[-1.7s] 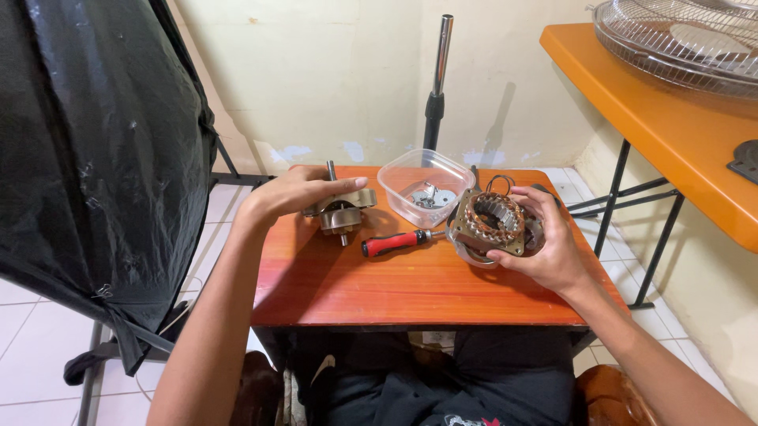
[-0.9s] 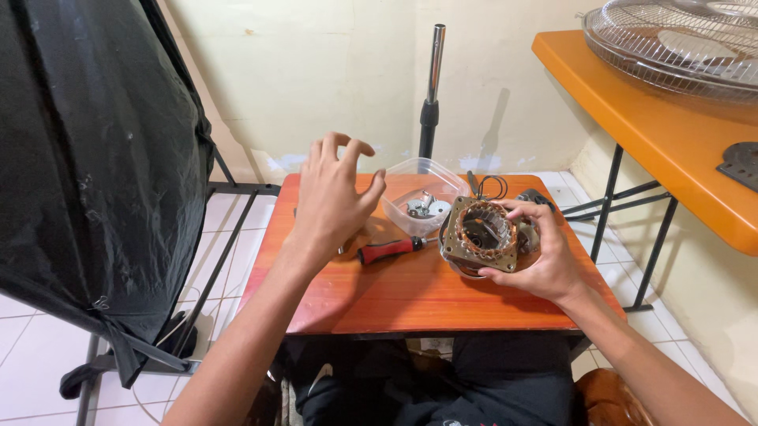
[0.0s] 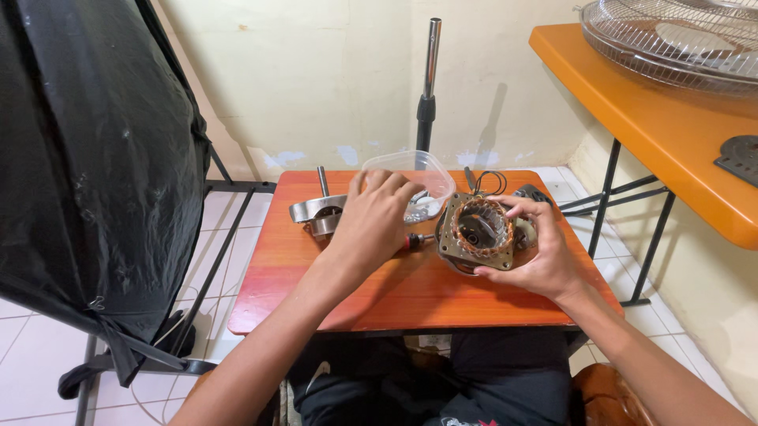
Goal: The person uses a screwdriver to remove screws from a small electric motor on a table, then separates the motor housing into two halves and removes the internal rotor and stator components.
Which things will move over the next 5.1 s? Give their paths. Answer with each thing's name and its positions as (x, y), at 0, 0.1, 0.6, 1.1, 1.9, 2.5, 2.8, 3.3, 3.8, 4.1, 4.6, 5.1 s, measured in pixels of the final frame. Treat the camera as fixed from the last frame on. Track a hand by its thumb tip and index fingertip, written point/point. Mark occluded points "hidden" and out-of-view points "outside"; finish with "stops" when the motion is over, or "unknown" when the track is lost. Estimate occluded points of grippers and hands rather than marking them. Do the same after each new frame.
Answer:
square stator with copper windings: (477, 230) (472, 232) (469, 238) (469, 240) (483, 233) (494, 236) (501, 228) (494, 234) (489, 242) (494, 246) (482, 241) (474, 259)
silver motor housing cover: (454, 260) (448, 259) (437, 235) (441, 234) (448, 233) (468, 236) (466, 224) (465, 222) (460, 203) (454, 204) (448, 194) (458, 203)
left hand: (392, 213)/(417, 188) (423, 218)/(437, 195) (434, 218)/(444, 198) (437, 217)/(440, 206) (449, 275)/(450, 200) (454, 272)/(486, 205) (461, 266)/(453, 185) (460, 267)/(457, 203) (441, 213)/(450, 186) (426, 204)/(437, 178) (411, 195)/(428, 172) (429, 201)/(440, 182)
right hand: (477, 272)/(508, 214) (473, 275)/(506, 220) (470, 281)/(501, 228) (468, 288)/(484, 201) (469, 275)/(483, 199) (472, 273)/(495, 194) (473, 258)/(503, 195) (478, 271)/(496, 197) (494, 278)/(501, 201) (509, 286)/(504, 206) (489, 284)/(501, 202) (482, 294)/(501, 214)

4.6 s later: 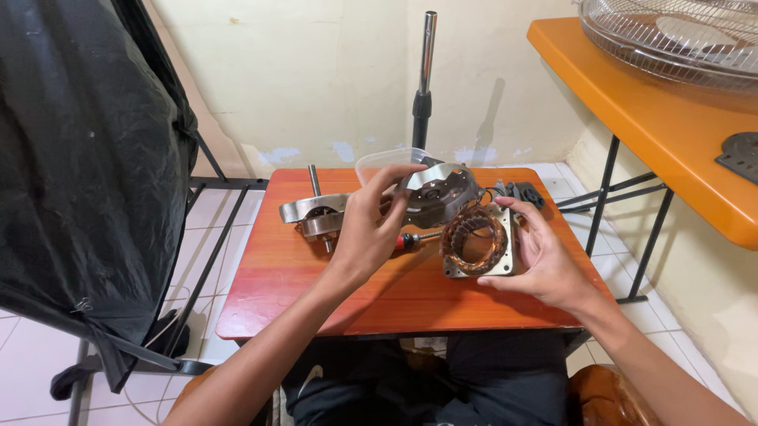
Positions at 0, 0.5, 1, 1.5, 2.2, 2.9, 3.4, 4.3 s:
square stator with copper windings: (477, 240) (469, 258) (465, 261) (465, 261) (465, 261) (461, 259) (471, 258) (474, 248)
silver motor housing cover: (439, 195) (450, 205) (487, 219) (509, 177) (502, 181) (479, 176) stops
left hand: (405, 193)/(422, 170) (423, 200)/(434, 180) (473, 224)/(470, 200) (493, 147)/(485, 134) (472, 183)/(471, 146) (430, 245)/(448, 233) (430, 261)/(448, 234) (431, 254)/(444, 229)
right hand: (485, 284)/(496, 199) (478, 293)/(497, 211) (516, 227)/(499, 204) (529, 195)/(513, 218) (523, 199)/(516, 225) (476, 241)/(473, 229) (464, 298)/(469, 271) (491, 276)/(486, 262)

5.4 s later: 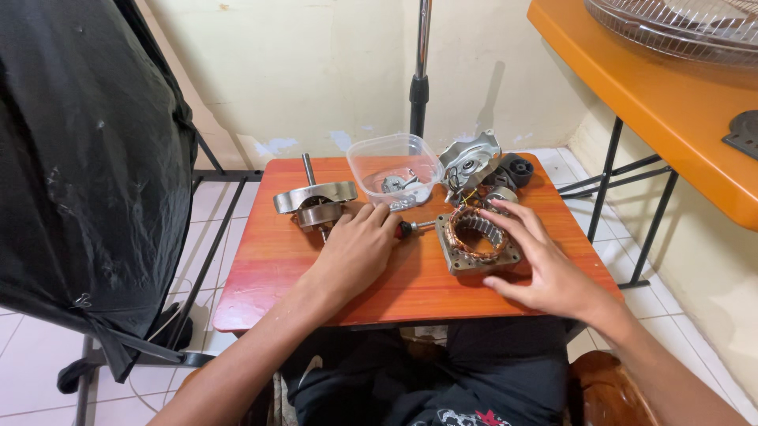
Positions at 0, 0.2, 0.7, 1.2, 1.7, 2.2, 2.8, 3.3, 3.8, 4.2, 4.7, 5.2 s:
square stator with copper windings: (476, 240) (474, 240) (487, 221) (501, 216) (490, 218) (488, 216) (480, 220) (470, 227) (465, 232) (470, 226) (473, 221) (497, 213)
red and black screwdriver: (405, 228) (402, 218) (395, 194) (403, 213) (413, 231) (431, 231) (440, 250) (446, 238) (436, 242) (440, 246) (443, 243) (428, 240)
left hand: (392, 240)/(390, 225) (384, 232)/(383, 219) (402, 201)/(394, 173) (414, 221)/(423, 191) (413, 240)/(431, 216) (432, 246)/(450, 217) (443, 242)/(464, 233) (447, 247)/(441, 237) (443, 260)/(425, 235) (453, 259)/(439, 241) (453, 245)/(449, 236) (439, 247)/(442, 228)
right hand: (490, 283)/(483, 212) (470, 279)/(465, 229) (499, 229)/(495, 204) (538, 203)/(511, 194) (520, 214)/(498, 198) (519, 217)/(500, 201) (492, 247)/(504, 203) (482, 239)/(489, 200) (476, 246)/(476, 209) (463, 256)/(501, 183) (470, 253)/(477, 202) (524, 211)/(520, 182)

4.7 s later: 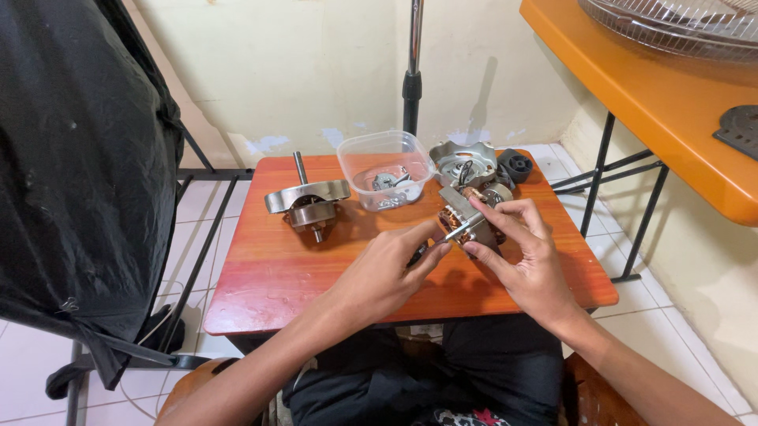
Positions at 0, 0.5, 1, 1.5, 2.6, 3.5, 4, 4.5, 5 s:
square stator with copper windings: (469, 220) (494, 211) (504, 205) (500, 209) (475, 213) (477, 218) (450, 217) (460, 211) (448, 201)
red and black screwdriver: (439, 243) (423, 240) (430, 230) (437, 218) (428, 207) (443, 202) (415, 209) (418, 216) (409, 219)
left hand: (449, 245)/(445, 236) (435, 247)/(438, 227) (440, 238)/(446, 203) (440, 221)/(440, 210) (436, 209)/(431, 192) (470, 244)/(474, 179) (438, 237)/(432, 193) (436, 223)/(427, 181) (421, 231)/(425, 199)
right hand: (467, 252)/(473, 201) (520, 209)/(517, 180) (539, 193)/(532, 168) (530, 203)/(525, 175) (495, 227)/(499, 188) (480, 249)/(487, 184) (478, 235)/(480, 203) (490, 213)/(494, 197) (476, 199)/(472, 180)

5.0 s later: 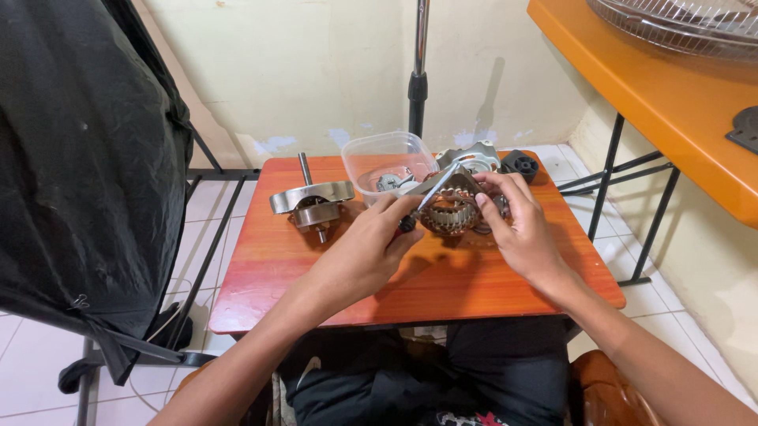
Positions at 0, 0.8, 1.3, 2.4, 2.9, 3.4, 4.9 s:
square stator with copper windings: (450, 201) (451, 204) (451, 199) (443, 206) (443, 210) (440, 210) (442, 241)
red and black screwdriver: (411, 219) (408, 226) (415, 214) (408, 232) (408, 236) (383, 198) (405, 230)
black plastic fan joint with metal bracket: (519, 166) (519, 166) (519, 166) (519, 166) (519, 166) (519, 166) (533, 188)
left hand: (423, 231)/(426, 199) (406, 247)/(431, 195) (417, 227)/(425, 203) (404, 241)/(413, 224) (416, 232)/(406, 263) (376, 212)/(375, 230) (443, 287)/(419, 239)
right hand: (479, 199)/(474, 180) (481, 219)/(480, 187) (477, 230)/(479, 191) (468, 224)/(473, 199) (467, 227)/(470, 206) (470, 231)/(474, 209) (529, 205)/(512, 160)

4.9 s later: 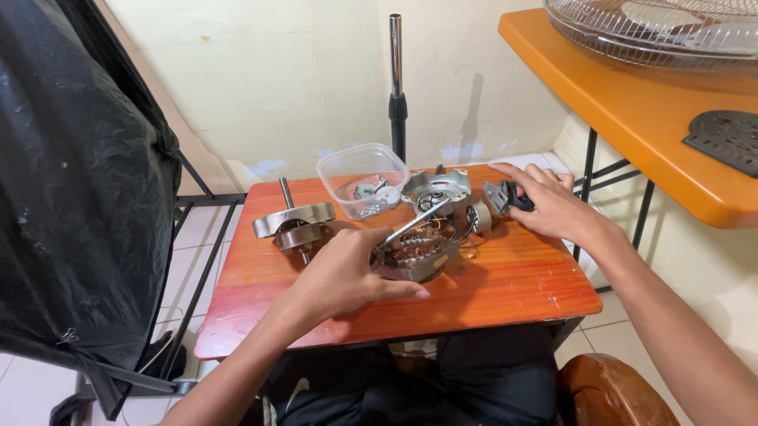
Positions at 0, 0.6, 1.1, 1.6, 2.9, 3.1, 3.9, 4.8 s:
square stator with copper windings: (419, 253) (410, 249) (418, 255) (436, 255) (424, 272) stops
red and black screwdriver: (384, 245) (374, 239) (385, 243) (404, 237) (390, 214) (391, 213) (397, 221) (411, 226)
black plastic fan joint with metal bracket: (510, 196) (519, 173) (515, 200) (515, 215) (437, 212) (429, 210) (464, 219) (448, 227)
small round silver oscillation motor: (478, 218) (481, 211) (469, 246) (485, 247) (482, 262) (479, 260) hidden (480, 252)
left hand: (421, 299)/(399, 253) (394, 285)/(386, 245) (425, 300)/(410, 246) (438, 292)/(422, 244) (431, 222)/(410, 214) (440, 228)/(415, 217) (444, 229)/(446, 181) (424, 239)/(439, 195)
right hand: (510, 212)/(491, 170) (520, 181)/(509, 154) (499, 215)/(506, 167) (490, 228)/(515, 170) (475, 252)/(459, 237) (474, 247)/(458, 210) (484, 235)/(465, 217) (465, 264)/(459, 223)

